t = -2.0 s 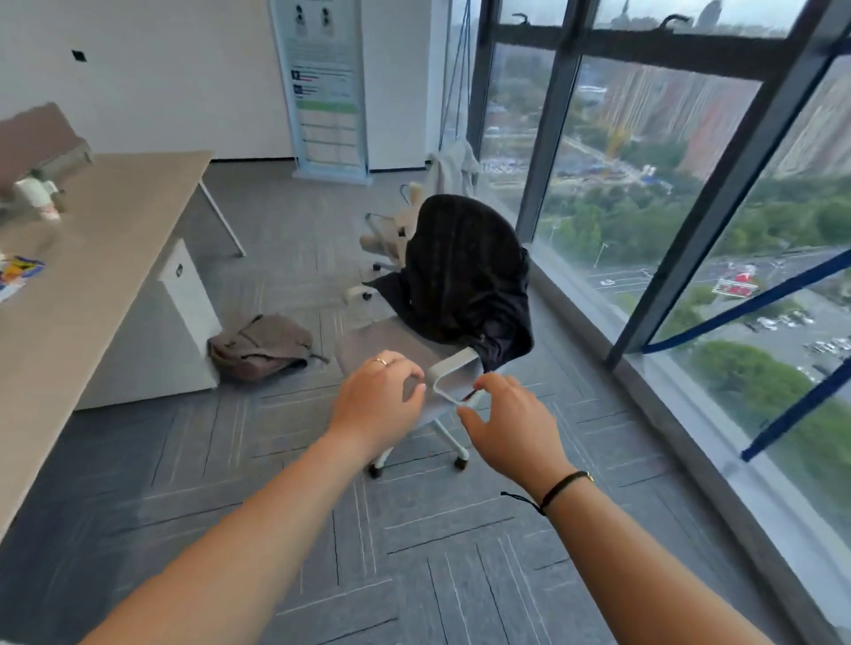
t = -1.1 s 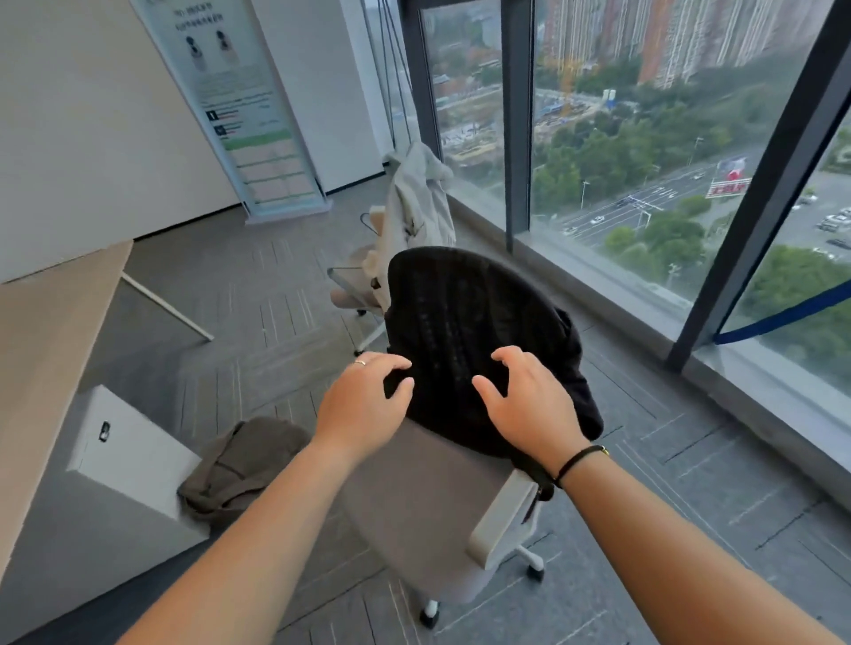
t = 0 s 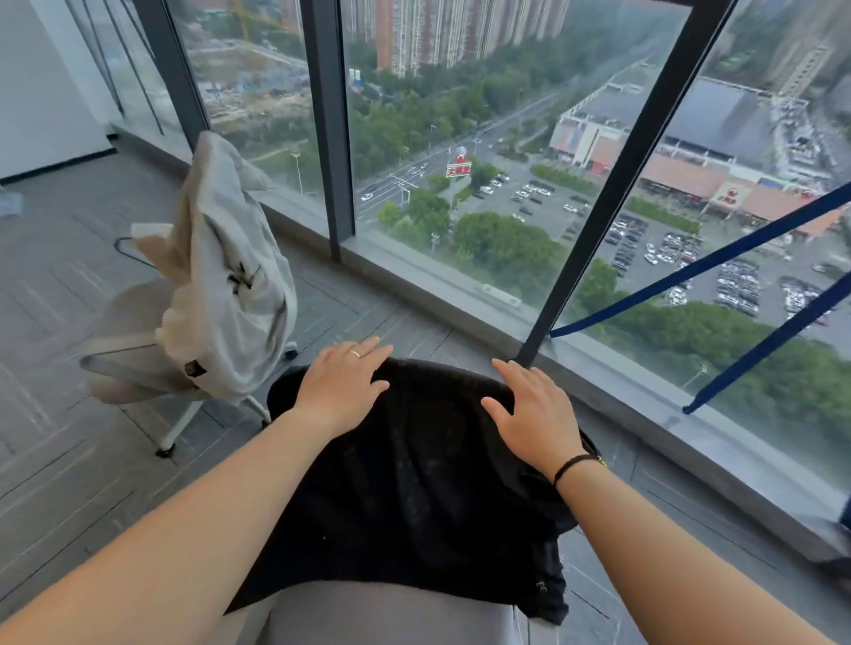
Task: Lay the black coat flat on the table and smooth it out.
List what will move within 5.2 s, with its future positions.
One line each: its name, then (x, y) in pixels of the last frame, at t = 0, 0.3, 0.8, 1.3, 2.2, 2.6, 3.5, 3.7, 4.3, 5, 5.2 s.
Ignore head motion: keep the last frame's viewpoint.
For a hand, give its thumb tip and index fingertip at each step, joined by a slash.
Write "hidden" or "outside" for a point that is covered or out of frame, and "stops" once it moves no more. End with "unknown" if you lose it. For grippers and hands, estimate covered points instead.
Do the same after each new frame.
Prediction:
black jacket: (419, 479) (419, 475) (428, 470) (423, 470) (425, 453) (410, 423) outside hidden hidden hidden hidden
left hand: (386, 376)/(386, 340) (390, 368)/(397, 346) (401, 426)/(412, 422) (422, 371)/(425, 334) (405, 345)/(411, 346) (231, 344)/(285, 333) unknown
right hand: (486, 396)/(498, 358) (488, 380)/(482, 363) (536, 425)/(511, 418) (485, 391)/(486, 347) (491, 346)/(469, 360) (383, 336)/(343, 339) unknown

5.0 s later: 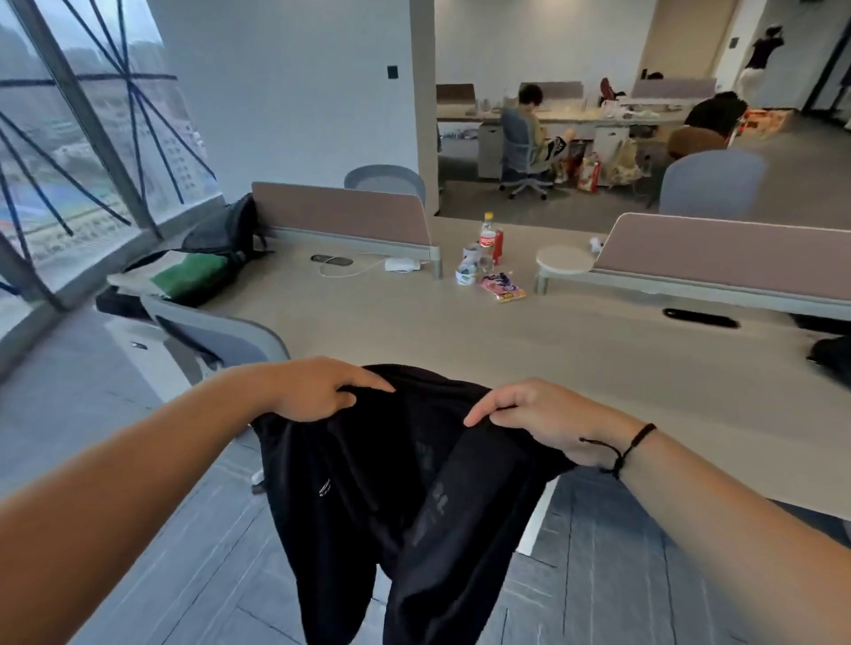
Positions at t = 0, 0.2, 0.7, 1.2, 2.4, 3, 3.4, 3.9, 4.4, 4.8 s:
black jacket: (406, 499) (407, 443) (388, 346) (424, 275) (437, 341) (444, 339) (444, 338) (444, 341) (442, 323) (425, 312)
left hand: (355, 396)/(396, 388) (364, 358)/(398, 356) (360, 299)/(385, 305) (402, 213)/(430, 211) (417, 331)/(417, 322) (401, 313)/(403, 305) (404, 314)/(404, 300) (423, 341)/(419, 326) (361, 324)/(354, 314) (314, 330)/(309, 322)
right hand: (494, 411)/(469, 420) (472, 374)/(451, 381) (457, 321)/(436, 321) (491, 215)/(476, 217) (462, 342)/(480, 338) (499, 331)/(515, 327) (497, 334)/(509, 325) (439, 345)/(452, 337) (409, 327)/(419, 316) (349, 323)/(350, 311)

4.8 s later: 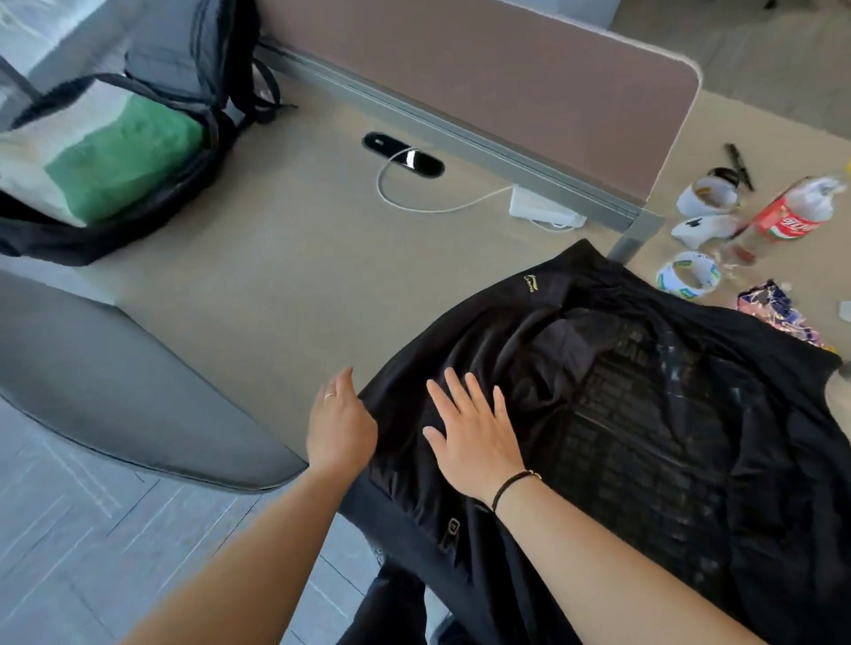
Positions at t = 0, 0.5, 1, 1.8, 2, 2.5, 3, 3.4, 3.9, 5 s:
black jacket: (618, 459) (575, 413) (574, 414) (656, 517) (647, 521) (637, 525) (624, 540) (638, 526) (603, 458) (544, 391)
left hand: (351, 405)/(344, 370) (357, 407)/(349, 371) (359, 401)/(367, 400) (632, 599)/(625, 568) (529, 507)/(520, 474) (475, 537)/(458, 481) (439, 479)/(424, 420) (426, 405)/(412, 359) (429, 377)/(419, 335) (321, 299)/(316, 273)
right hand: (429, 423)/(434, 376) (408, 356)/(393, 333) (424, 354)/(428, 355) (656, 541)/(649, 515) (606, 541)/(621, 528) (598, 601)/(594, 604) (578, 576)/(605, 558) (547, 459)/(558, 433) (481, 352)/(475, 323) (462, 282)/(464, 293)

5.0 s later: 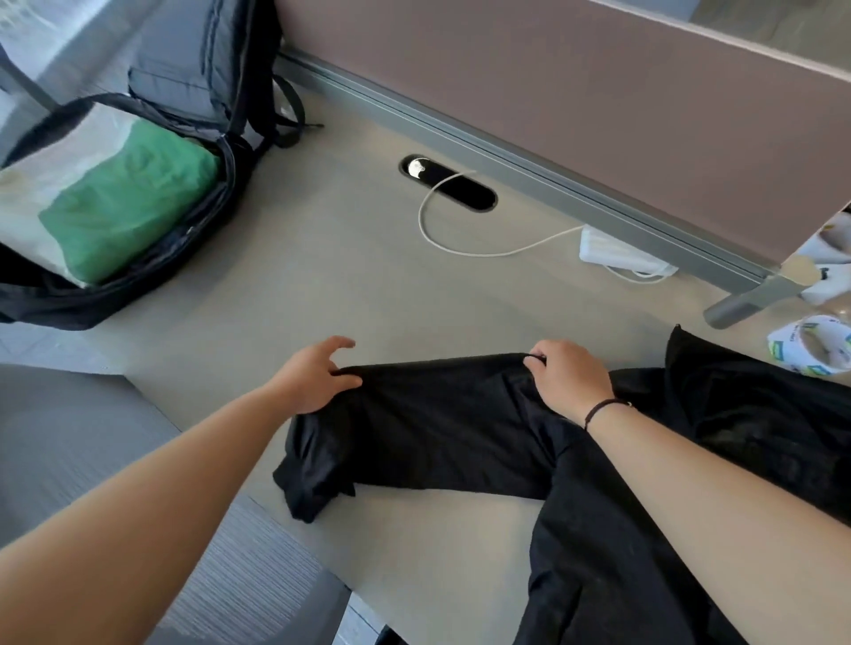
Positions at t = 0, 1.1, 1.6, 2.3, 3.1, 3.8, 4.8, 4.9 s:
black jacket: (652, 519) (745, 556) (755, 549) (750, 546) (753, 627) outside outside outside
left hand: (361, 379)/(353, 342) (652, 389)/(643, 347) (660, 430)/(660, 378) (666, 417)/(662, 365) (642, 570)/(644, 501) outside outside outside
right hand: (530, 354)/(532, 366) (772, 420)/(807, 390) (678, 473)/(723, 449) (676, 511)/(720, 486) (653, 610)/(707, 575) outside outside outside

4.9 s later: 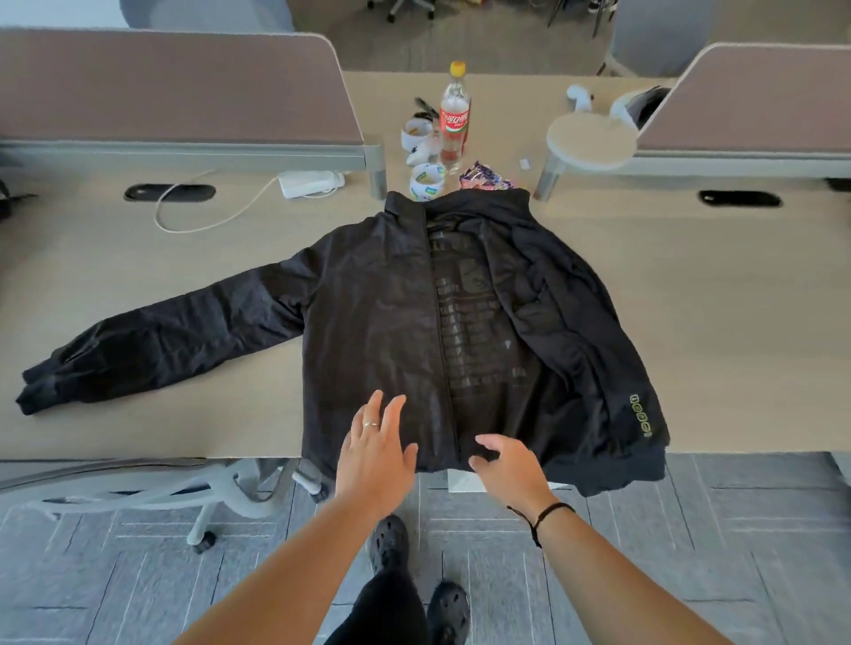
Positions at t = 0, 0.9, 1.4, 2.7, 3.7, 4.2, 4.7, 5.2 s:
black jacket: (439, 339) (461, 326) (518, 319) (518, 318) (515, 323) (474, 342) (479, 332) (498, 322)
left hand: (413, 438)/(397, 391) (539, 383)/(529, 341) (668, 398)/(612, 351) (622, 407)/(598, 355) (528, 436)/(531, 431) (450, 459)/(436, 444) (535, 406)/(504, 395) (616, 436)/(620, 420)
right hand: (472, 455)/(476, 436) (648, 405)/(668, 390) (649, 374)/(632, 367) (648, 365)/(639, 367) (545, 275)/(547, 279) (481, 319)/(455, 284) (583, 335)/(579, 308) (608, 366)/(597, 366)

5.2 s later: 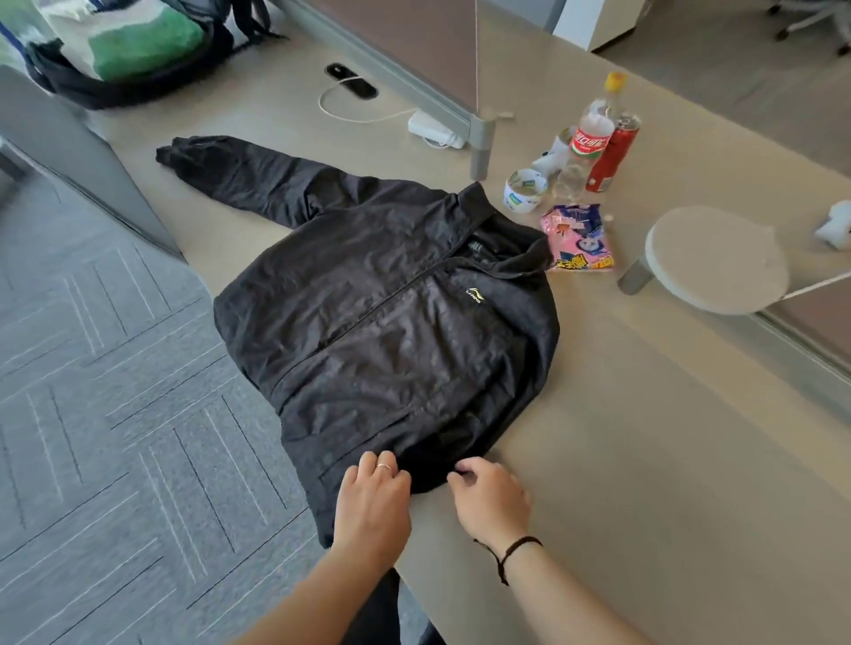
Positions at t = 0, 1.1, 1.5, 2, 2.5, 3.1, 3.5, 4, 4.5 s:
black jacket: (386, 332) (405, 341) (408, 335) (396, 337) (405, 359) (413, 346) (394, 335) (394, 335) (403, 338)
left hand: (382, 523)/(394, 515) (608, 596)/(562, 538) (608, 614)/(589, 568) outside/(576, 618) outside/(650, 644) outside (505, 568)/(478, 501) (340, 361)/(337, 319) (390, 259)/(392, 230)
right hand: (453, 471)/(456, 465) (669, 560)/(644, 550) (674, 633)/(657, 637) outside outside outside (558, 589)/(579, 519) (447, 419)/(487, 386) (522, 266)/(526, 304)

